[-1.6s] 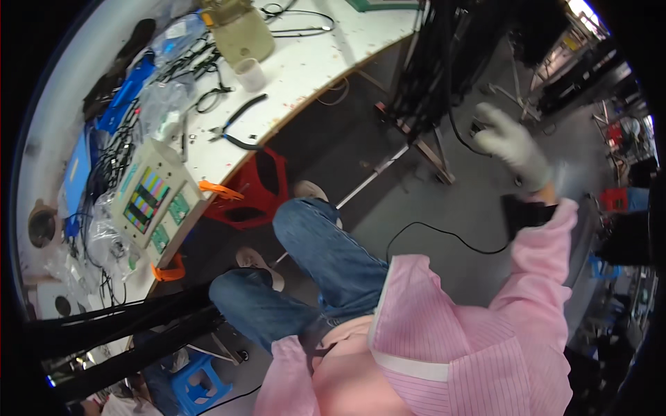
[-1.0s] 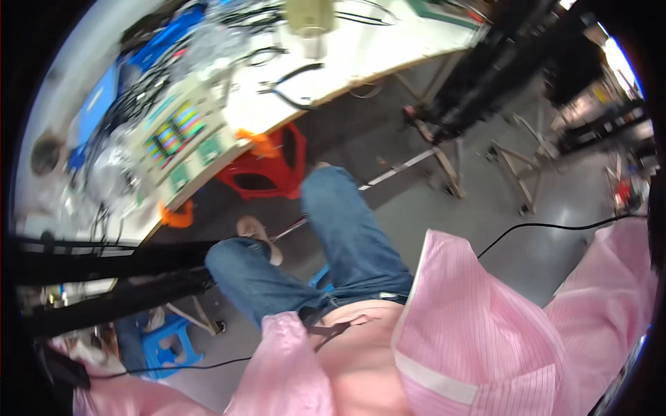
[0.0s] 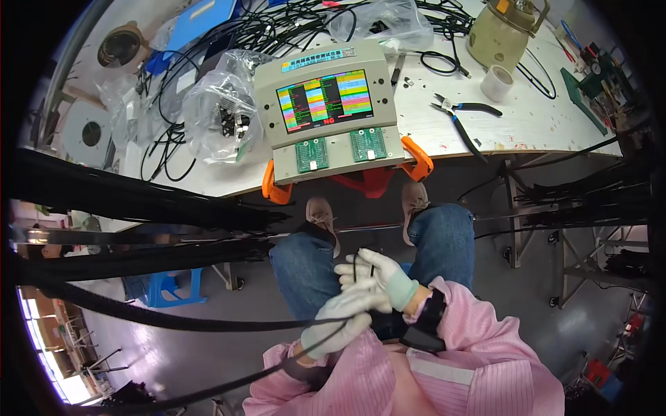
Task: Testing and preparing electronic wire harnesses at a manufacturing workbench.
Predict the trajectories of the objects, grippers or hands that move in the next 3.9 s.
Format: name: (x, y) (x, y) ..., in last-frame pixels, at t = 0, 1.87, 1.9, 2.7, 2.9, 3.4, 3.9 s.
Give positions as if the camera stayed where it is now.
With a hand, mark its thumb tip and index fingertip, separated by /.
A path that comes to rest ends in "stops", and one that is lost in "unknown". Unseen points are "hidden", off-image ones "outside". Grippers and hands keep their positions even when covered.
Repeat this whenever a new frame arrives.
black USB cable: (239, 326) (251, 354) (251, 353) (240, 331) (246, 353) (244, 340) (223, 276)
left hand: (366, 311)/(377, 300) (308, 173)/(331, 186) (308, 173)/(331, 186) (351, 232)/(367, 237) (379, 245)/(386, 256) (365, 236)/(373, 242) (315, 193)/(333, 204)
right hand: (362, 249)/(345, 261) (373, 165)/(354, 193) (373, 165)/(353, 192) (376, 165)/(367, 181) (372, 165)/(367, 182) (372, 167)/(368, 185) (427, 181)/(416, 180)

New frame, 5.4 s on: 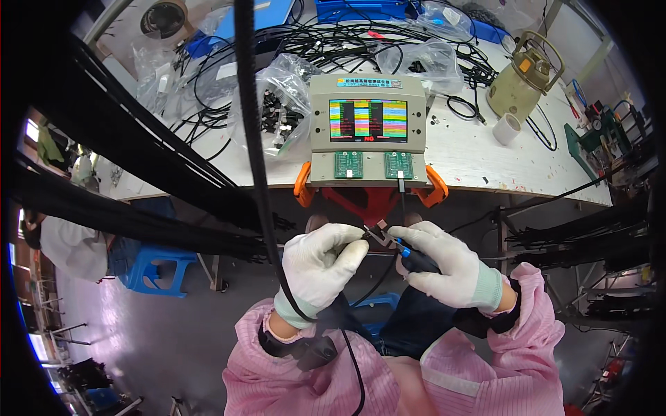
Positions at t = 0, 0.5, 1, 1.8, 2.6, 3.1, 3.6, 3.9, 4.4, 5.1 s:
black and blue cutting pliers: (404, 248) (376, 232) (286, 148) (482, 162) (487, 165) stops
black USB cable: (267, 229) (302, 221) (322, 187) (246, 259) (379, 195) hidden (242, 65) (202, 146) hidden hidden
left hand: (359, 245)/(357, 234) (331, 230)/(331, 221) (248, 148)/(252, 154) (443, 213)/(444, 210) (491, 287)/(513, 272) (488, 32)/(484, 34) (133, 85)/(165, 64) (202, 183)/(224, 166) unknown
right hand: (415, 277)/(398, 232) (387, 256)/(366, 216) (292, 165)/(293, 174) (485, 172)/(488, 157) (491, 272)/(493, 264) unknown

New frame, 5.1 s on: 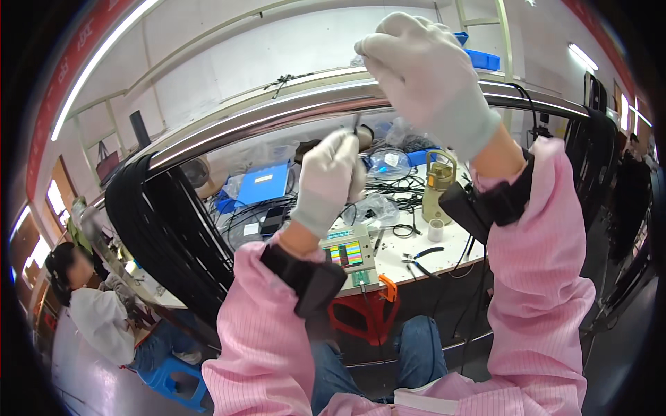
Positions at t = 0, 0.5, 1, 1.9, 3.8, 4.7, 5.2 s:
black USB cable: (357, 121) (407, 196) (246, 208) (356, 239) hidden hidden hidden
black USB cable: hidden hidden hidden hidden (285, 244) (349, 400) (337, 372)
left hand: (353, 152)/(357, 149) (230, 352)/(243, 321) (253, 94)/(290, 86) (329, 372)/(338, 374) (240, 244)/(232, 230) (315, 356)/(339, 360) (366, 343)/(367, 349)
right hand: (380, 67)/(359, 50) (329, 108)/(315, 81) (373, 136)/(371, 143) (360, 284)/(357, 299) (510, 300)/(525, 280) (372, 348)/(363, 355) (365, 342)/(361, 329)

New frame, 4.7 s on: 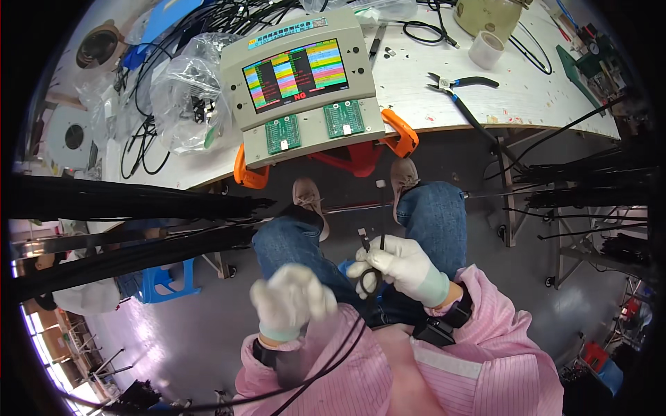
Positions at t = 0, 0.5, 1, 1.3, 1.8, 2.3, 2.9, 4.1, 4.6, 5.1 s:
black and blue cutting pliers: (461, 90) (461, 90) (461, 90) (461, 90) (459, 97) (476, 170) (426, 257) (406, 264) (404, 265) (398, 276)
black USB cable: (338, 352) (316, 328) (312, 344) (313, 336) (315, 334) (314, 338) (315, 340) (326, 347) (324, 347) (319, 338)
left hand: (274, 301)/(317, 300) (362, 262)/(363, 267) (362, 262)/(369, 273) (371, 266)/(368, 282) (361, 267)/(370, 283) (362, 268)/(373, 280) (360, 272)/(370, 283) (361, 262)/(379, 273) (369, 261)/(381, 269) (335, 243)/(343, 228)
right hand: (371, 253)/(356, 257) (362, 265)/(352, 229) (404, 222)/(414, 182) (465, 132)/(482, 90) (472, 128)/(465, 76) (473, 199)/(467, 143) (435, 289)/(414, 228) (414, 303)/(398, 243) (413, 302)/(397, 247) (408, 310)/(387, 256)

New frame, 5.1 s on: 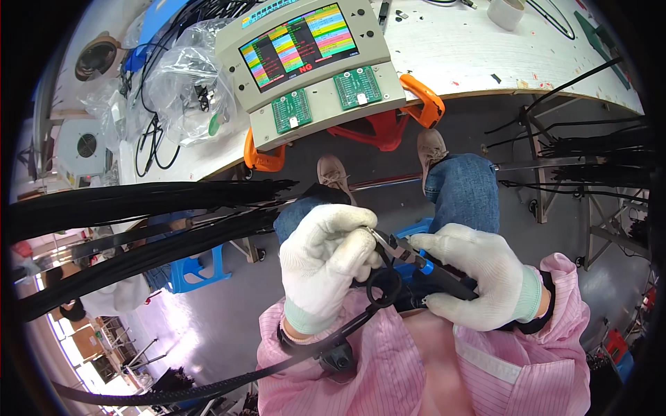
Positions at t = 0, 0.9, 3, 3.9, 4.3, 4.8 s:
black and blue cutting pliers: (426, 264) (421, 269) (421, 273) (408, 285) (411, 265) (416, 250)
black USB cable: (338, 335) (340, 341) (344, 343) (328, 337) (330, 324) (329, 325)
left hand: (354, 229)/(362, 211) (352, 240)/(355, 225) (355, 241)/(359, 230) (333, 262)/(346, 248) (351, 242)/(357, 219) (378, 252)/(381, 233)
right hand: (436, 302)/(414, 241) (434, 304)/(412, 242) (433, 307)/(405, 255) (421, 313)/(402, 262) (430, 296)/(416, 239) (432, 289)/(413, 236)

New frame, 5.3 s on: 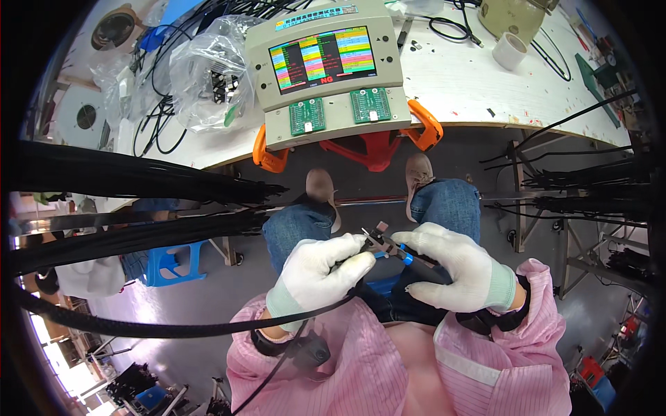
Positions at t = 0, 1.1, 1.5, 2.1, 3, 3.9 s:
black and blue cutting pliers: (407, 254) (230, 122) (306, 83) (515, 88) (520, 94) (520, 94)
black USB cable: (307, 315) (204, 257) (208, 252) (304, 272) (355, 227) (450, 259)
left hand: (363, 255)/(369, 252) (196, 129)/(208, 131) (219, 144)/(228, 148) (275, 180)/(321, 203) (318, 217)/(326, 197) (357, 248)/(371, 252)
right hand: (418, 291)/(398, 238) (233, 145)/(237, 144) (311, 98)/(311, 94) (522, 99)/(533, 76) (392, 212)/(380, 219) (375, 273)/(369, 263)

